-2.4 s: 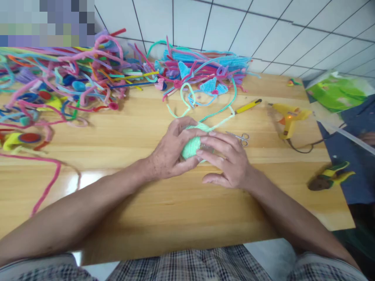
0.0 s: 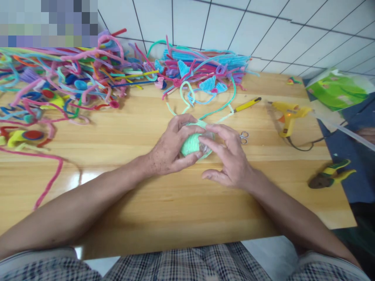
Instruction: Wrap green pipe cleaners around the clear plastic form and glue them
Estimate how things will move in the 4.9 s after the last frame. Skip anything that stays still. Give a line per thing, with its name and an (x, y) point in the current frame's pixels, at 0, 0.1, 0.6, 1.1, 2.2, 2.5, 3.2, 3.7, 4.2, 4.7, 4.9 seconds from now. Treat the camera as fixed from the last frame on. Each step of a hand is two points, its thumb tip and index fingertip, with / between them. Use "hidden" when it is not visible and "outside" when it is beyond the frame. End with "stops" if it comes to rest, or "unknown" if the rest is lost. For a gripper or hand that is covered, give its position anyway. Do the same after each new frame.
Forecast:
left hand: (200, 153)/(205, 131) (201, 154)/(205, 131) (200, 154)/(205, 132) (200, 155)/(205, 131) (203, 159)/(203, 138) (204, 160)/(204, 138) (200, 148)/(202, 123) (201, 152)/(201, 124) (196, 150)/(201, 124) (199, 149)/(200, 124) (197, 148)/(197, 122)
right hand: (200, 183)/(197, 138) (202, 181)/(199, 136) (219, 148)/(220, 129) (247, 119)/(239, 141) (212, 126)/(211, 123) (202, 136)/(211, 131) (199, 141)/(210, 136) (202, 141)/(211, 138) (201, 138)/(211, 138) (199, 140)/(209, 137) (203, 137)/(211, 135)

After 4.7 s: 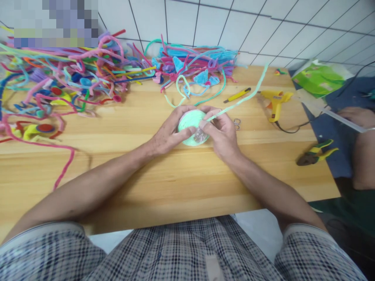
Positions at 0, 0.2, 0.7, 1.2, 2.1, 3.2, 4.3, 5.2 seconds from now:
clear plastic form wrapped in green pipe cleaner: (193, 127) (193, 126) (194, 124) (193, 126) (193, 125) (192, 124) (190, 123) (183, 119)
left hand: (196, 130)/(196, 111) (194, 130)/(193, 109) (194, 131)/(192, 109) (199, 129)/(192, 112) (194, 126)/(194, 109) (195, 127)/(192, 108) (191, 121)/(186, 108) (177, 103)/(178, 105)
right hand: (195, 121)/(204, 121) (199, 119)/(206, 119) (198, 120)/(207, 120) (196, 122)/(205, 121) (197, 120)/(206, 120) (199, 120)/(206, 120) (203, 114)/(203, 113) (240, 87)/(241, 86)

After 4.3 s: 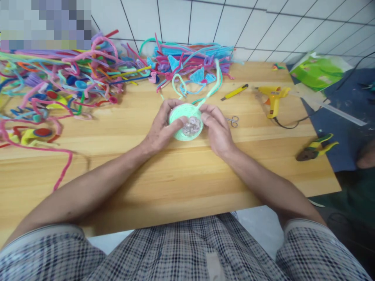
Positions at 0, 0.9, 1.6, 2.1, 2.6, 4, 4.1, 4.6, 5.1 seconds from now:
clear plastic form wrapped in green pipe cleaner: (186, 122) (180, 118) (188, 126) (191, 130) (190, 140) (191, 141) (190, 132) stops
left hand: (187, 120)/(183, 107) (172, 102)/(174, 104) (185, 118)/(182, 110) (190, 127)/(189, 113) (185, 120)/(197, 131) (186, 124)/(192, 128) (184, 115)/(187, 114) (193, 128)/(194, 112) (195, 132)/(196, 114)
right hand: (199, 113)/(199, 112) (236, 84)/(237, 83) (247, 84)/(236, 97) (233, 87)/(218, 115) (203, 102)/(203, 119) (225, 95)/(216, 118) (243, 88)/(234, 110) (196, 135)/(192, 121) (203, 128)/(199, 127)

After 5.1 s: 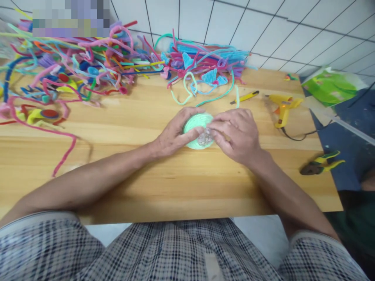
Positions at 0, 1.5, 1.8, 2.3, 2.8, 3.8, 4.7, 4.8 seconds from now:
yellow hot glue gun: (284, 107) (284, 107) (284, 107) (284, 107) (284, 107) (286, 106) (252, 126) (252, 126)
left hand: (202, 131)/(205, 114) (201, 141)/(207, 112) (202, 142)/(208, 113) (201, 142)/(212, 123) (200, 139)/(208, 125) (201, 139)/(208, 121) (201, 138)/(209, 117) (201, 137)/(210, 117)
right hand: (211, 129)/(207, 127) (220, 127)/(208, 127) (220, 127)/(209, 128) (219, 125)/(208, 126) (246, 112)/(240, 109) (272, 112)/(276, 111) (245, 137)/(249, 140) (244, 136)/(250, 140)

